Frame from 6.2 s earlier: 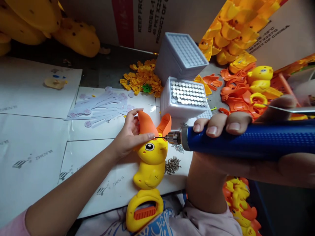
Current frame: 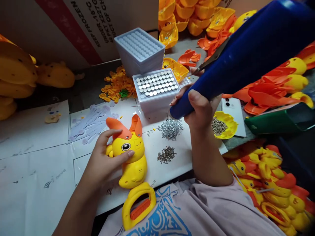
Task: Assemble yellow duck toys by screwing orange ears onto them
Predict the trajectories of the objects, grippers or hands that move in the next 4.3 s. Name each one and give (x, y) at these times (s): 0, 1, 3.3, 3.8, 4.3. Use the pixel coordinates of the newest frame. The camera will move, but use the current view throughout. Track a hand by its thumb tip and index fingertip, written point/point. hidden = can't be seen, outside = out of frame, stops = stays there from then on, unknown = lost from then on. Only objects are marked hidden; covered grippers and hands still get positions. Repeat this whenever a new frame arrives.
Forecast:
blue electric screwdriver: (239, 59) (231, 89) hidden (150, 135) (193, 89)
left hand: (133, 150)/(119, 134) (136, 151)/(125, 114) (149, 147)/(135, 126) (150, 149)/(135, 127) (122, 128)/(121, 119)
right hand: (187, 92)/(184, 93) (225, 88)/(210, 84) unknown

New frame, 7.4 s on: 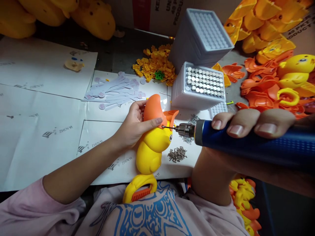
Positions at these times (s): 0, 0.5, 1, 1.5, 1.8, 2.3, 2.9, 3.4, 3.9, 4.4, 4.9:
yellow duck toy with orange beak: (152, 147) (152, 147) (151, 149) (150, 147) (147, 147) (167, 146) (170, 209) (66, 173) (88, 141) (95, 136) (142, 114)
left hand: (163, 117)/(150, 103) (162, 117)/(151, 104) (164, 120)/(150, 108) (158, 114)/(147, 99) (158, 114)/(147, 101) (94, 86)/(116, 98) unknown

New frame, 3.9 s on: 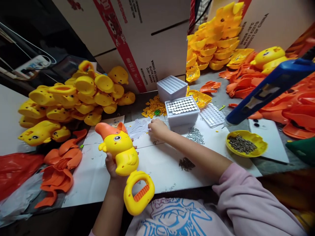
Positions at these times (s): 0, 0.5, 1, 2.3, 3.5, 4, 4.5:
yellow duck toy with orange beak: (124, 156) (126, 153) (146, 137) (150, 150) (152, 154) hidden hidden
white plastic pull tab: hidden hidden (163, 136) (179, 126) (150, 157) (151, 150) hidden
left hand: (110, 150)/(126, 140) (112, 148)/(122, 135) (143, 132)/(147, 127) (142, 137)/(159, 135) (142, 145)/(162, 143) unknown
right hand: (148, 133)/(150, 129) (148, 131)/(150, 129) (165, 137)/(162, 136) (165, 132)/(169, 128) (160, 142)/(166, 136) (159, 139)/(168, 139) (160, 155)/(161, 138)

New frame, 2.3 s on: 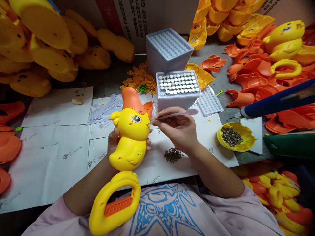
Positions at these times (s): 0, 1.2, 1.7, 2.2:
yellow duck toy with orange beak: (129, 146) (132, 152) hidden hidden
white plastic pull tab: (175, 115) (129, 158) (130, 146) hidden
left hand: (116, 126)/(143, 123) (115, 140)/(146, 135) unknown
right hand: (154, 121)/(160, 116) (144, 136)/(154, 126) (144, 133)/(156, 130) (143, 163)/(146, 129)

